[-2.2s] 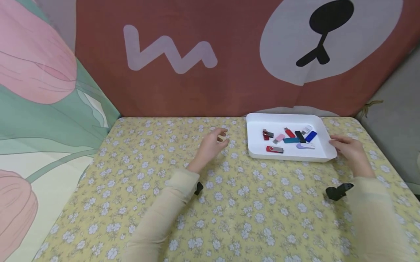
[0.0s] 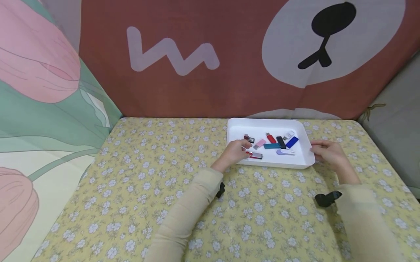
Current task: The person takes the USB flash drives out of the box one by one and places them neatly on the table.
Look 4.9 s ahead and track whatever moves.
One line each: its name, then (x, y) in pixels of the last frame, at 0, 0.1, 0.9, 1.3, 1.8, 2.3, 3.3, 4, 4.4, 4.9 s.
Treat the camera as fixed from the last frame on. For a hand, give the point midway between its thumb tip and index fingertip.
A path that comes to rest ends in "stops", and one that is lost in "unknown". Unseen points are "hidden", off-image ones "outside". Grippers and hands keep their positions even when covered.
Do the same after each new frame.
red and silver USB drive: (255, 155) (255, 155) (253, 156) (253, 156) (252, 154) (252, 146) (244, 137) (225, 131) (217, 129) (207, 129)
left hand: (253, 151) (253, 152) (252, 155) (252, 157) (252, 156) (253, 149) (245, 139) (227, 130) (218, 129) (207, 129)

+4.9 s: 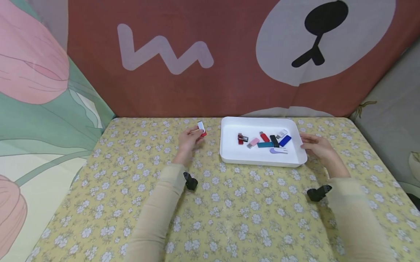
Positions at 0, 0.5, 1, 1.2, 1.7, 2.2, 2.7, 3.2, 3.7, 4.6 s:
red and silver USB drive: (202, 129) (191, 130) (187, 132) (186, 134) (187, 135) stops
left hand: (202, 128) (192, 130) (188, 132) (188, 134) stops

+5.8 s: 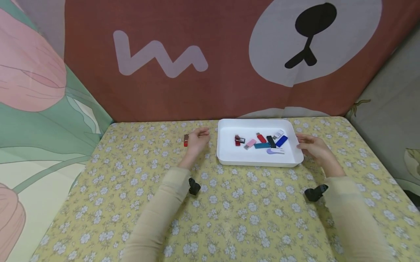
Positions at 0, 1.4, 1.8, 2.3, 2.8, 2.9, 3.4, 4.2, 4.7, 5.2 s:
dark red swivel USB drive: (239, 140) (239, 140) (239, 140) (239, 140) (239, 140) (239, 140) (239, 140) (232, 147) (234, 147) (236, 144)
left hand: (211, 132) (230, 134) (235, 137) (237, 137) (235, 140) (235, 140) (235, 140) (235, 142) (238, 145) (241, 144)

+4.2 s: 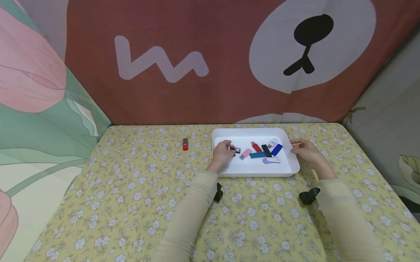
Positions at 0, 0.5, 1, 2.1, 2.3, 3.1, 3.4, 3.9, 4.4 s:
dark red swivel USB drive: (234, 150) (235, 151) (238, 148) (238, 140) (238, 138) (234, 133) (232, 134) (225, 131) (225, 132)
left hand: (234, 146) (237, 149) (239, 148) (239, 139) (239, 137) (233, 131) (231, 132) (225, 129) (223, 131)

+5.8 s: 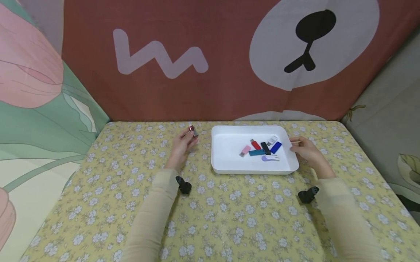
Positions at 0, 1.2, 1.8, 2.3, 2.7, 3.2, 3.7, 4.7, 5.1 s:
dark red swivel USB drive: (193, 131) (177, 135) (174, 138) stops
left hand: (193, 130) (177, 134) (173, 138) (172, 140) (173, 140) (174, 142) (173, 142) (170, 139) (180, 132)

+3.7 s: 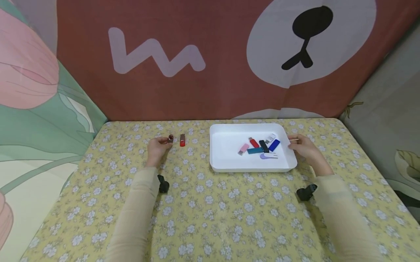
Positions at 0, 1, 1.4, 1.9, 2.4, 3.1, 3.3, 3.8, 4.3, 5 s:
left hand: (171, 141) (168, 139) (178, 132) (201, 131) (220, 133) (233, 139) (235, 140) (238, 144) (241, 147) (245, 150)

